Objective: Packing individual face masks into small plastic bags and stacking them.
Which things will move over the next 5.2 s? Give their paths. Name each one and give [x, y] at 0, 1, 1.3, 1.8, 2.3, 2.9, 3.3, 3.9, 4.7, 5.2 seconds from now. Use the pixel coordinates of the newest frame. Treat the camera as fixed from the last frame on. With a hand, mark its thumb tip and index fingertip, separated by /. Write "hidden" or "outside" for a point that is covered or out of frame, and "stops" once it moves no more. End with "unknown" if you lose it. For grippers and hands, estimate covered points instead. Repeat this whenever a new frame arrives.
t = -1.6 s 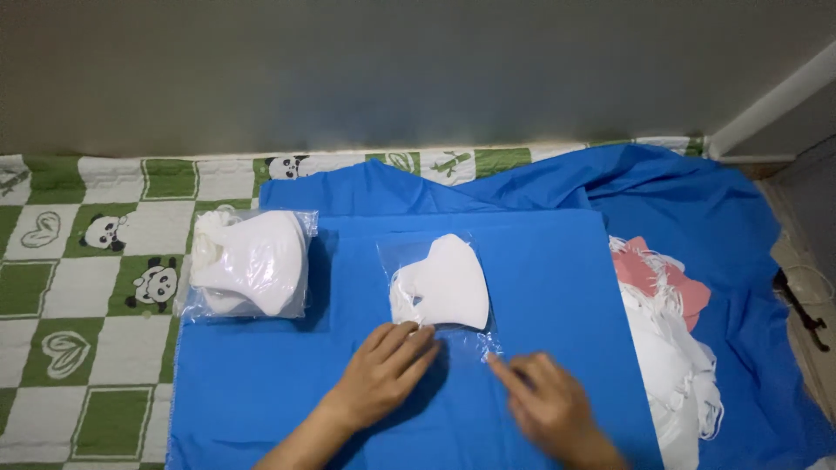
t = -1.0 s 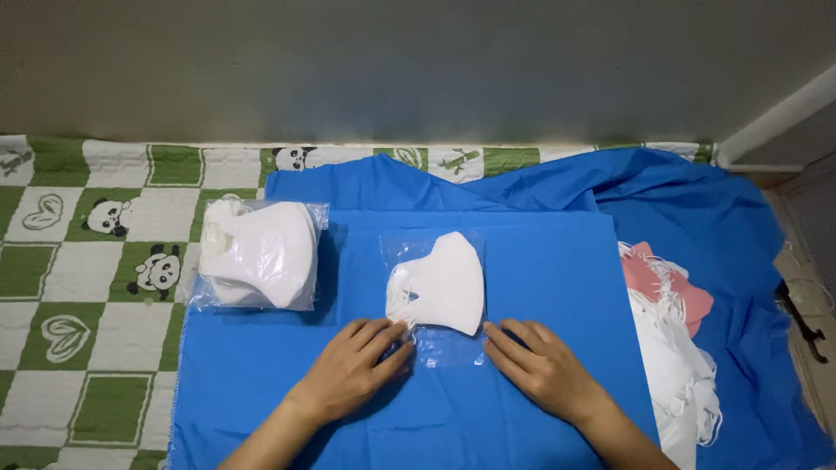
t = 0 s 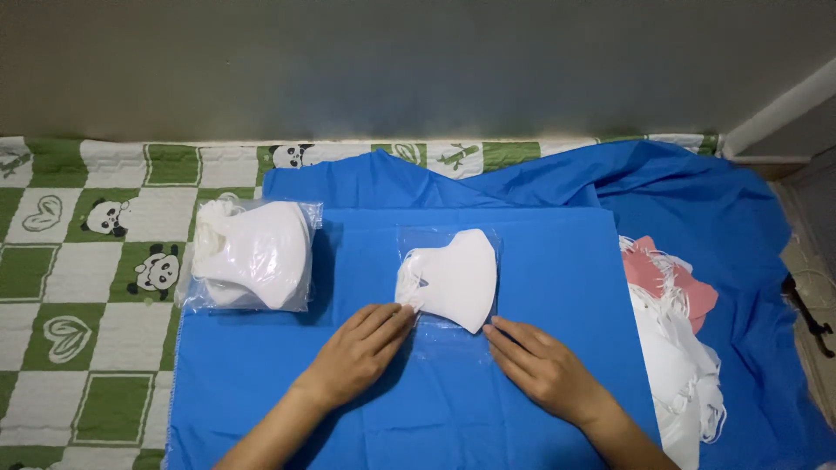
clear plastic bag of white masks: [451, 281] [445, 277] [447, 276] [448, 274] [447, 277] [454, 311] [450, 328] [241, 242] [231, 246] [231, 246]
left hand: [397, 344]/[412, 318] [400, 301]/[389, 313] [401, 296]/[389, 303] [451, 296]/[402, 241] [428, 300]/[395, 248] [426, 316]/[401, 267] [414, 349]/[407, 290] [322, 266]/[319, 227] [388, 323]/[402, 292] [402, 342]/[412, 312]
right hand: [498, 362]/[488, 347] [490, 313]/[494, 324] [489, 306]/[500, 319] [485, 307]/[494, 321] [488, 310]/[501, 313] [497, 332]/[502, 338] [513, 344]/[512, 307] [524, 359]/[518, 337] [677, 357]/[677, 345] [656, 363]/[707, 350]

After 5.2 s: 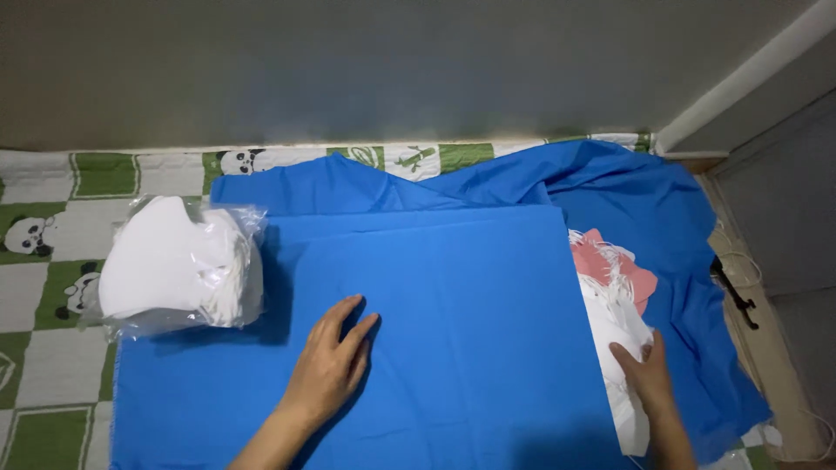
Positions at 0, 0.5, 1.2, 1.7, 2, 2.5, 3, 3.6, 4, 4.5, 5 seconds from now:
small bunch of white masks: hidden [627, 328] [635, 333] [628, 321] [658, 308] [510, 277] stops
bundle of white masks: hidden hidden hidden hidden hidden hidden hidden [625, 383] [631, 390] [652, 416] [598, 351]
right hand: [610, 349]/[654, 334] [610, 343]/[624, 331] [631, 340]/[663, 321] [620, 321]/[632, 318] [673, 316]/[677, 321] [545, 262]/[554, 220] [618, 343]/[626, 311] [627, 377]/[599, 330] [636, 438]/[604, 373] [670, 422]/[653, 408] [595, 334]/[599, 333]

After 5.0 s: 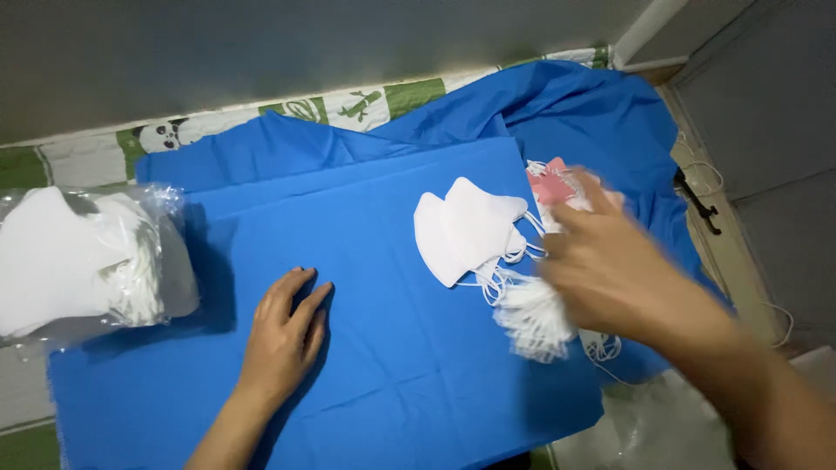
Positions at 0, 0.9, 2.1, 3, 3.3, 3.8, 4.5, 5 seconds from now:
bundle of white masks: [549, 303] [413, 261] stops
thick bundle of white masks: hidden [590, 291] [650, 295] [488, 240] [492, 231] [490, 216] [468, 216] [468, 216]
white face mask: hidden hidden hidden hidden hidden hidden [493, 207] [522, 255]
left hand: [321, 316]/[327, 287] [316, 319]/[321, 289] [403, 353]/[409, 310] [457, 259]/[423, 212] [523, 326]/[487, 267] [454, 268]/[421, 230] [356, 302]/[364, 282] [355, 310]/[360, 264]
right hand: [558, 281]/[562, 278] [596, 282]/[606, 265] [691, 288]/[677, 270] [536, 266]/[578, 228] [495, 226]/[528, 155] [508, 216]/[460, 141] [472, 231]/[491, 197] [545, 285]/[546, 245]

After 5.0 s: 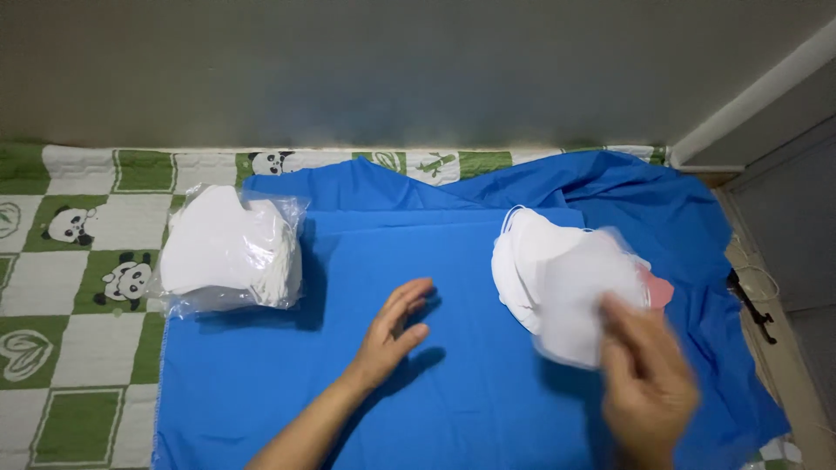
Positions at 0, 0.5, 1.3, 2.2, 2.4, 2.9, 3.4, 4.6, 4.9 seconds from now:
white face mask: [588, 300] [437, 316] [436, 326] [436, 325] [436, 325] hidden hidden hidden hidden
white face mask: hidden hidden hidden [568, 266] [628, 255] [442, 321] stops
left hand: [425, 328]/[431, 289] [389, 306]/[389, 281] [381, 310]/[394, 296] [390, 314]/[391, 296] [391, 310]/[389, 289] [395, 330]/[400, 295] [376, 318]/[380, 299] [396, 325]/[397, 303] [399, 318]/[396, 300]
right hand: [605, 332]/[610, 296] [462, 326]/[460, 299] [477, 334]/[478, 306] [561, 291]/[556, 240] [619, 303]/[619, 258] [469, 339]/[463, 309] [463, 336]/[465, 308] [526, 288]/[551, 258] [534, 289]/[553, 264]

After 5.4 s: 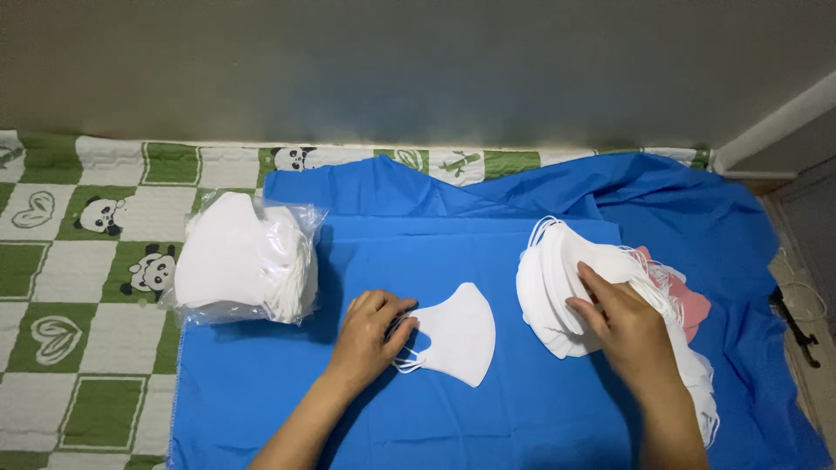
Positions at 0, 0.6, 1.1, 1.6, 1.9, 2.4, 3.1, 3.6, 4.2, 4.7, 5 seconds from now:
white face mask: [596, 279] [610, 333] [456, 335] [454, 336] [454, 338] [456, 337] [456, 337] [456, 337] hidden hidden hidden
white face mask: hidden hidden hidden hidden hidden hidden [595, 284] [539, 362] [456, 335] stops
left hand: [415, 323]/[414, 305] [408, 324]/[417, 295] [399, 333]/[401, 308] [396, 333]/[398, 322] [401, 339]/[410, 312] [415, 332]/[409, 309] [413, 327]/[408, 309] [412, 352]/[417, 285] [393, 336]/[398, 313] [411, 359]/[411, 342] [395, 382]/[393, 367]
right hand: [574, 304]/[585, 266] [632, 384]/[625, 340] [483, 358]/[478, 320] [481, 357]/[490, 315] [490, 356]/[494, 315] [553, 311]/[574, 282] [578, 296]/[588, 267] [577, 377]/[585, 361] [482, 345]/[494, 303] [480, 345]/[484, 307] [479, 344]/[482, 307]

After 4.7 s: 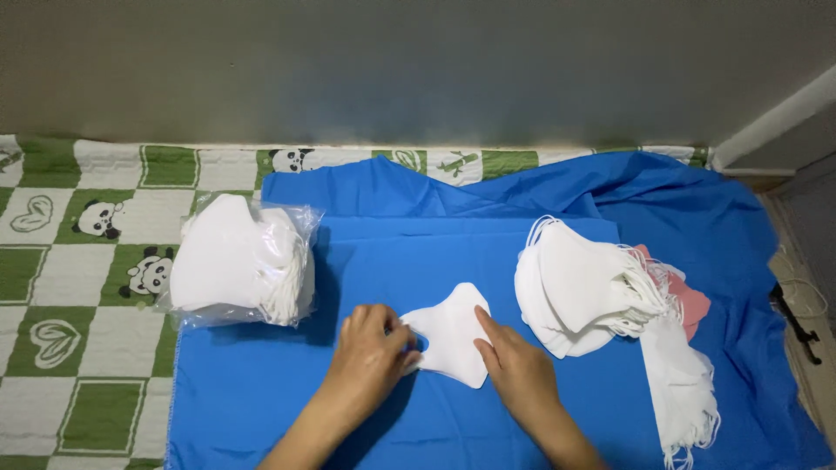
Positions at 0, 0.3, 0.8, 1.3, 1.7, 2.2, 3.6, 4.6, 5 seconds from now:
white face mask: hidden hidden hidden hidden hidden [590, 275] [460, 331] stops
left hand: [411, 358]/[411, 342] [395, 381]/[393, 367] [397, 342]/[382, 324] [389, 343]/[386, 327] [402, 329]/[389, 311] [396, 322]/[387, 312] [401, 331]/[405, 311] [397, 336]/[405, 311] [412, 340]/[403, 306]
right hand: [481, 344]/[484, 305] [479, 343]/[482, 306] [480, 344]/[482, 307] [480, 342]/[482, 305] [545, 325]/[552, 299] [552, 305]/[570, 277] [495, 349]/[503, 304] [493, 352]/[501, 312] [549, 309]/[573, 276]

